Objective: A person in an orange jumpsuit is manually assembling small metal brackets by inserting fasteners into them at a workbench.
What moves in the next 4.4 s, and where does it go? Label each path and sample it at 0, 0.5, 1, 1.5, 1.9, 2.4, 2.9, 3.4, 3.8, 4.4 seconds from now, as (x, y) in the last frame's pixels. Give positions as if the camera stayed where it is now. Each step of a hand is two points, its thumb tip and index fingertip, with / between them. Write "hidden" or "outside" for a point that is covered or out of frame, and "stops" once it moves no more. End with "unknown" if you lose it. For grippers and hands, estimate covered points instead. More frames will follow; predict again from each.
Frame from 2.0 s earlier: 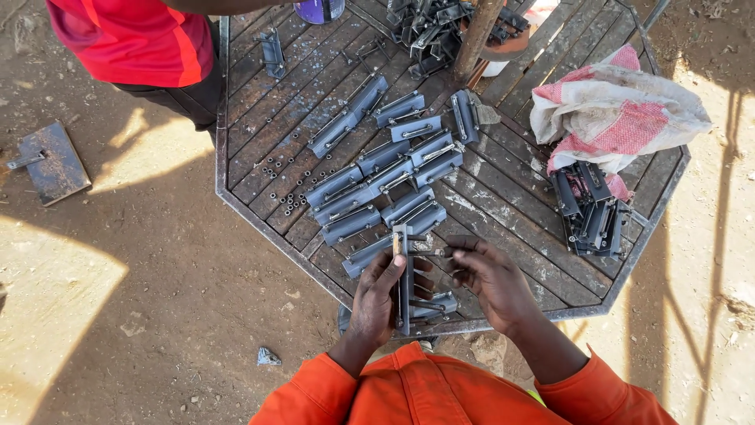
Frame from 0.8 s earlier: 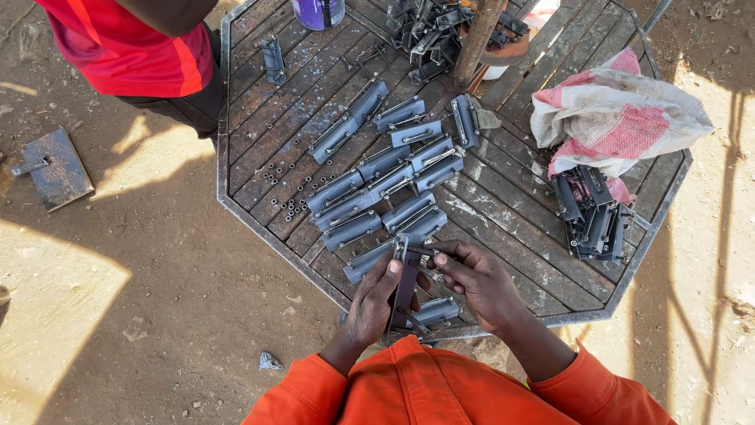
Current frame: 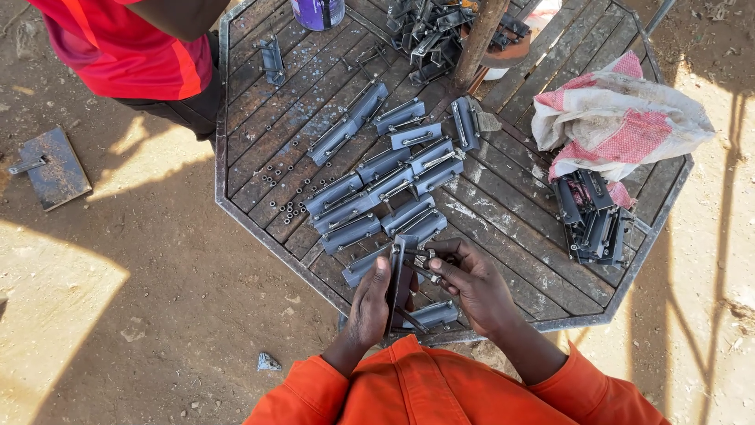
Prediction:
grey metal bracket with bolts: (401, 283) (405, 280) (408, 279) (417, 282) (418, 285) (410, 280) (419, 292) (424, 301) (426, 300) (400, 297)
left hand: (381, 262)/(403, 241) (389, 258)/(400, 232) (386, 257)/(403, 230) (403, 260)/(414, 228) (406, 261)/(417, 228) (390, 255)/(408, 225) (400, 271)/(413, 239) (407, 278)/(419, 244) (405, 278)/(424, 250) (372, 273)/(406, 266)
right hand: (433, 262)/(429, 252) (441, 246)/(430, 260) (443, 246)/(437, 253) (449, 258)/(441, 262) (450, 235)/(450, 273) (433, 249)/(433, 249) (451, 253)/(438, 251) (467, 246)/(450, 274) (458, 267)/(451, 267) (458, 318)/(440, 300)

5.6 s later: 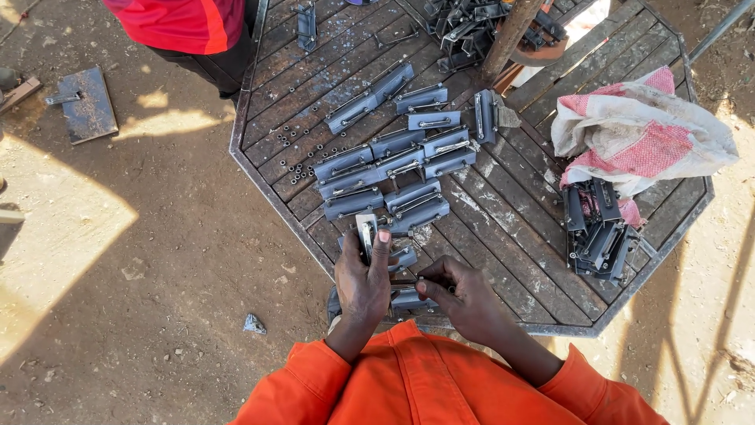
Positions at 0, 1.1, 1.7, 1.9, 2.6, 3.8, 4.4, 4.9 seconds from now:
grey metal bracket with bolts: (374, 260) (370, 244) (362, 238) (365, 239) (359, 243) (369, 255) (370, 237) (379, 225)
left hand: (381, 232)/(376, 234) (376, 214)/(368, 202) (372, 210)/(353, 187) (374, 212)/(355, 187) (367, 215)/(355, 196) (333, 222)/(361, 208) (337, 208)/(358, 188) (352, 181)/(364, 158)
right hand: (421, 278)/(420, 281) (411, 261)/(416, 266) (409, 251)/(405, 265) (416, 242)/(410, 277) (404, 251)/(412, 281) (413, 274)/(400, 260) (401, 276)/(401, 262) (403, 266)/(402, 263)

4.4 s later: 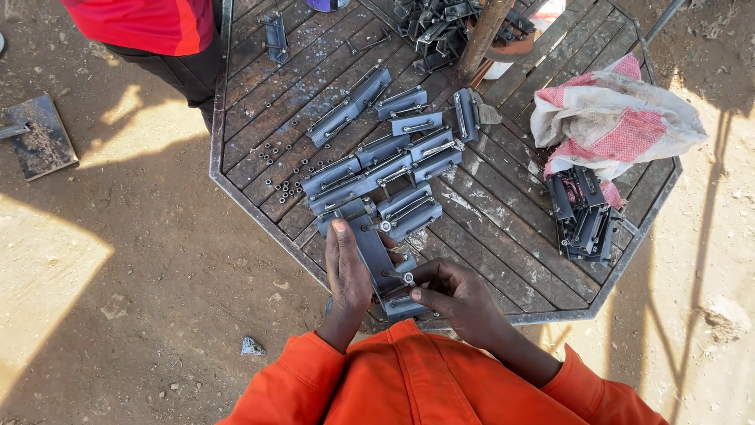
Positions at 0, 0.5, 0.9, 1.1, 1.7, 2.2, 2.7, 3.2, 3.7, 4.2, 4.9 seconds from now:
grey metal bracket with bolts: (376, 256) (385, 244) (393, 237) (390, 232) (390, 223) (388, 224) (395, 237) (404, 253) (418, 259) (427, 262) (458, 258)
left hand: (340, 231)/(357, 206) (356, 204)/(362, 177) (371, 192)/(377, 166) (365, 186)/(370, 164) (362, 177)/(373, 156) (356, 177)/(380, 169) (365, 198)/(377, 172) (378, 207)/(386, 188) (393, 217)/(401, 194) (408, 218)/(411, 200) (469, 220)/(425, 222)
right hand: (413, 292)/(409, 277) (413, 282)/(411, 278) (416, 265)/(417, 284) (419, 262)/(417, 264) (414, 260)/(421, 262) (416, 257)/(423, 259) (423, 252)/(427, 273) (425, 265)/(424, 273) (449, 266)/(448, 306) (469, 273)/(467, 271) (456, 298)/(478, 246)

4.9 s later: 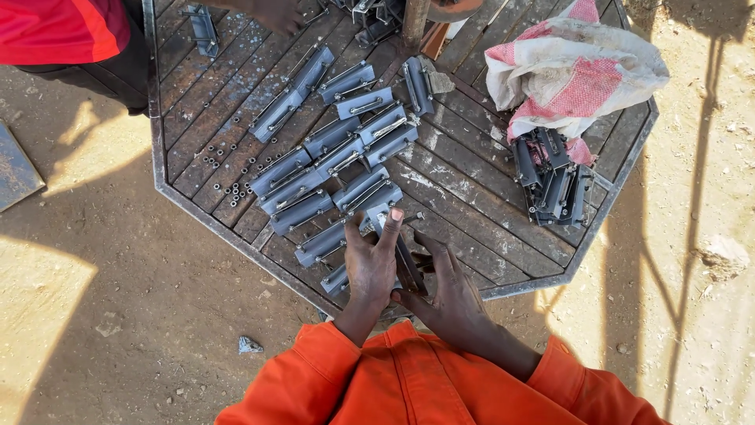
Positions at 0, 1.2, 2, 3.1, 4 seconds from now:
grey metal bracket with bolts: (399, 250) (488, 207) (509, 205) stops
grey metal bracket with bolts: (380, 201) (380, 201) (380, 201) (376, 219) (341, 281)
left hand: (396, 212)/(365, 215) (425, 225)/(408, 226) (392, 257)/(390, 258) (314, 285)/(331, 292) (368, 248)/(350, 267)
right hand: (395, 295)/(419, 235) (485, 230)/(502, 220) (420, 236)/(414, 210) (390, 233)/(389, 212) (356, 299)/(349, 278)

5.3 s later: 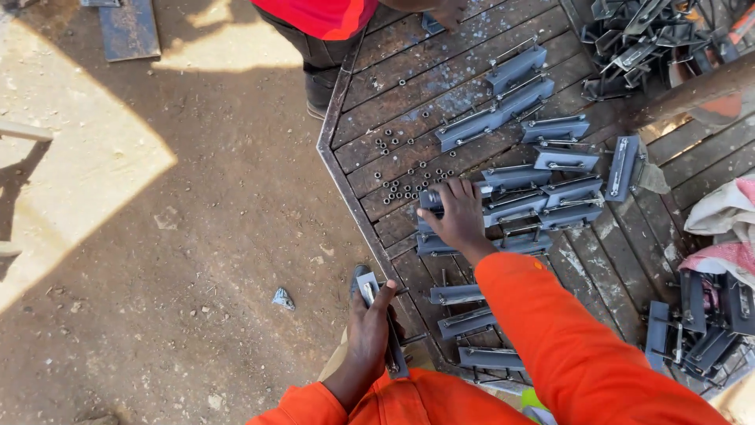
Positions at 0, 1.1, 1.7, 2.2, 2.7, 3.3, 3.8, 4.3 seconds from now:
grey metal bracket with bolts: (382, 323) (354, 289) (338, 281) (323, 268) (311, 279) (306, 276) (310, 269) (318, 257)
grey metal bracket with bolts: (454, 196) (482, 204) stops
handful of small metal nuts: (407, 192) (407, 192) (418, 184) (406, 185) (406, 183) (404, 182) (408, 184) (436, 175)
left hand: (389, 281)/(386, 293) (379, 263)/(376, 275) (359, 267)/(360, 278) (344, 259)/(343, 274) (331, 274)/(336, 289) (328, 271)/(331, 286) (331, 267)/(335, 281) (341, 257)/(353, 271)
right hand: (418, 209)/(433, 191) (417, 198)/(424, 191) (405, 162)/(450, 159) (379, 181)/(411, 163) (389, 173)/(399, 180) (383, 169)/(393, 183) (385, 167)/(396, 185) (454, 156)/(441, 156)

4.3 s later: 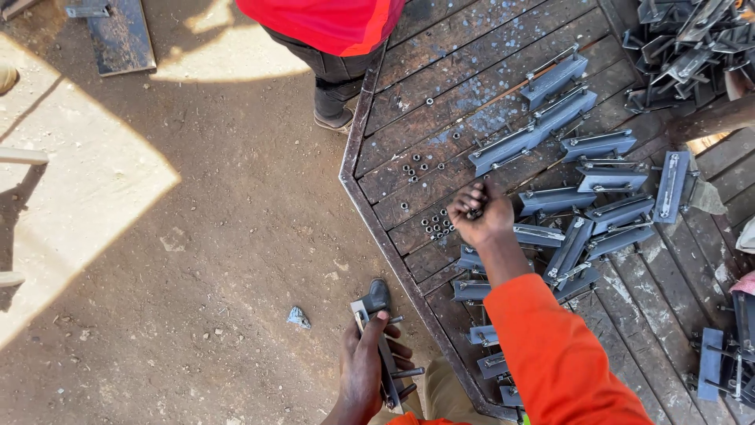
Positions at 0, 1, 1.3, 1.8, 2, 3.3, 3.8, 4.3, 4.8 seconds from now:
grey metal bracket with bolts: (377, 355) (532, 378) (593, 416) outside outside (596, 419) outside outside outside
handful of small metal nuts: (474, 208) (599, 391) outside outside outside outside outside outside hidden
left hand: (380, 313)/(393, 326) (561, 372)/(537, 374) (618, 409)/(585, 402) outside outside outside/(595, 401) outside/(634, 414) outside outside/(652, 417)
right hand: (489, 182)/(479, 186) (599, 356)/(587, 363) (668, 403)/(633, 398) outside outside/(677, 419) (660, 413)/outside outside (682, 419)/outside outside

